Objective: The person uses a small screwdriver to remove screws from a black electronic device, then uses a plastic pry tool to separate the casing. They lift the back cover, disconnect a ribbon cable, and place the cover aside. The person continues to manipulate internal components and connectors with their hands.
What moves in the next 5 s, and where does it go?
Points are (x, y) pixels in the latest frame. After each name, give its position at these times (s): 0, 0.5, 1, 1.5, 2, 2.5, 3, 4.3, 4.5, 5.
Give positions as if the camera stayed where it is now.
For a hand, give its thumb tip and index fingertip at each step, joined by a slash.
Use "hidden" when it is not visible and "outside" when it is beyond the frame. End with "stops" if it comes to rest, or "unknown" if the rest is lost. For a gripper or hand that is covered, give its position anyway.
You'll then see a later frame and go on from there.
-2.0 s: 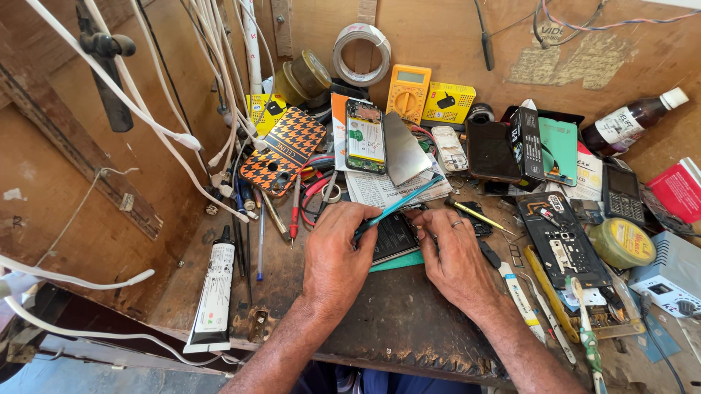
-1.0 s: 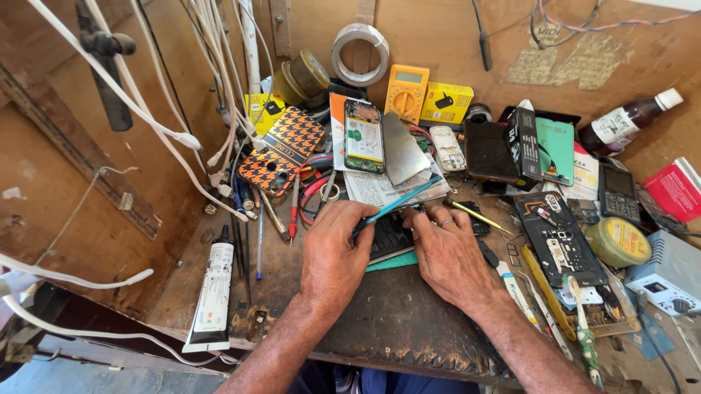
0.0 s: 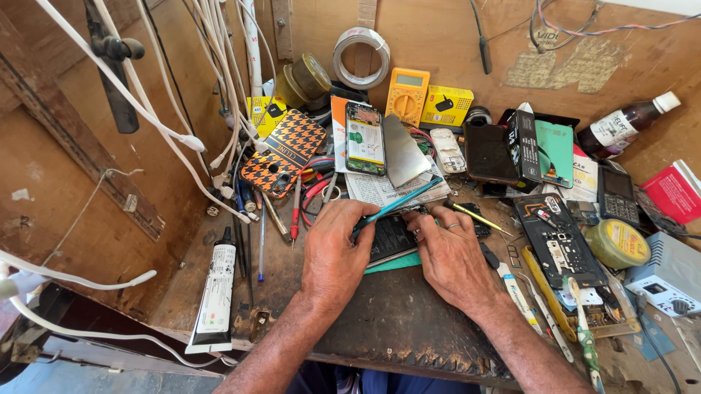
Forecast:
teal phone back cover: (401, 201) (401, 202) (401, 203) (400, 203) (395, 198) (390, 197) (384, 194) stops
left hand: (368, 226)/(371, 209) (369, 227)/(371, 210) (368, 227)/(370, 210) (368, 226)/(370, 210) (363, 200)/(357, 191) (357, 200)/(351, 184) (357, 197)/(346, 171) (360, 203)/(341, 174) (380, 228)/(372, 199) (398, 261)/(380, 212)
right hand: (425, 238)/(413, 225) (423, 239)/(414, 224) (417, 247)/(432, 210) (416, 270)/(425, 209) (418, 268)/(428, 208) (418, 250)/(434, 200) (425, 246)/(445, 202) (478, 211)/(488, 199) (482, 212)/(482, 204) (418, 246)/(416, 216)

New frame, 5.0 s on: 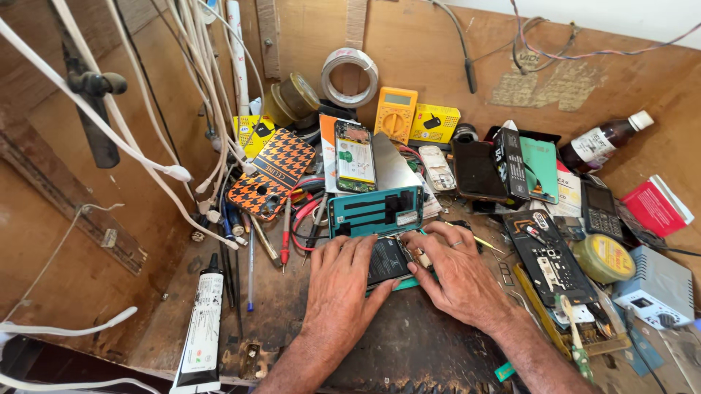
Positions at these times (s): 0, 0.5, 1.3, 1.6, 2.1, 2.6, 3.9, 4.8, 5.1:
opened smartphone with black battery: (387, 259) (380, 259) (377, 264) (378, 263) (380, 268) (394, 261) (389, 261) (409, 274) (409, 274)
small yellow screwdriver: (482, 242) (482, 242) (482, 242) (482, 242) (482, 242) (456, 228) (491, 235) (517, 241) (513, 246)
black motherboard cover with teal camera surround: hidden hidden hidden hidden (463, 248) (463, 248) (466, 232) (472, 237) (465, 235)
left hand: (392, 286)/(372, 236) (389, 285)/(366, 238) (389, 288)/(368, 245) (390, 287)/(369, 244) (390, 287)/(370, 244) (395, 282)/(371, 242) (389, 280)/(372, 245) (400, 279)/(388, 247) (441, 256)/(429, 242)
right hand: (410, 269)/(408, 238) (408, 271)/(401, 243) (411, 273)/(404, 245) (412, 273)/(404, 248) (493, 215)/(497, 205) (456, 235)/(465, 228) (471, 244)/(486, 242) (491, 242)/(488, 245) (484, 246)/(479, 248)

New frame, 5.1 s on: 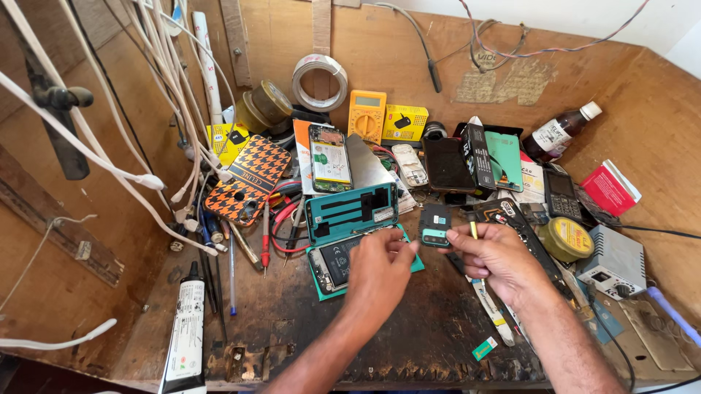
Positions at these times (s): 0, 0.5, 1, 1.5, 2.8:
opened smartphone with black battery: (345, 260) (345, 260) (345, 260) (363, 239) (361, 237)
small yellow screwdriver: (474, 231) (493, 225) (480, 229) (451, 229) (437, 239)
black motherboard cover with teal camera surround: (435, 225) (433, 233) (433, 234) (406, 239) (434, 235)
left hand: (413, 246)/(401, 234) (425, 216)/(425, 206) (396, 218)/(387, 194) (377, 280)/(362, 234) (379, 274)/(364, 229)
right hand: (454, 235)/(450, 237) (459, 229)/(459, 203) (450, 232)/(450, 234) (423, 236)/(427, 238) (459, 212)/(436, 221)

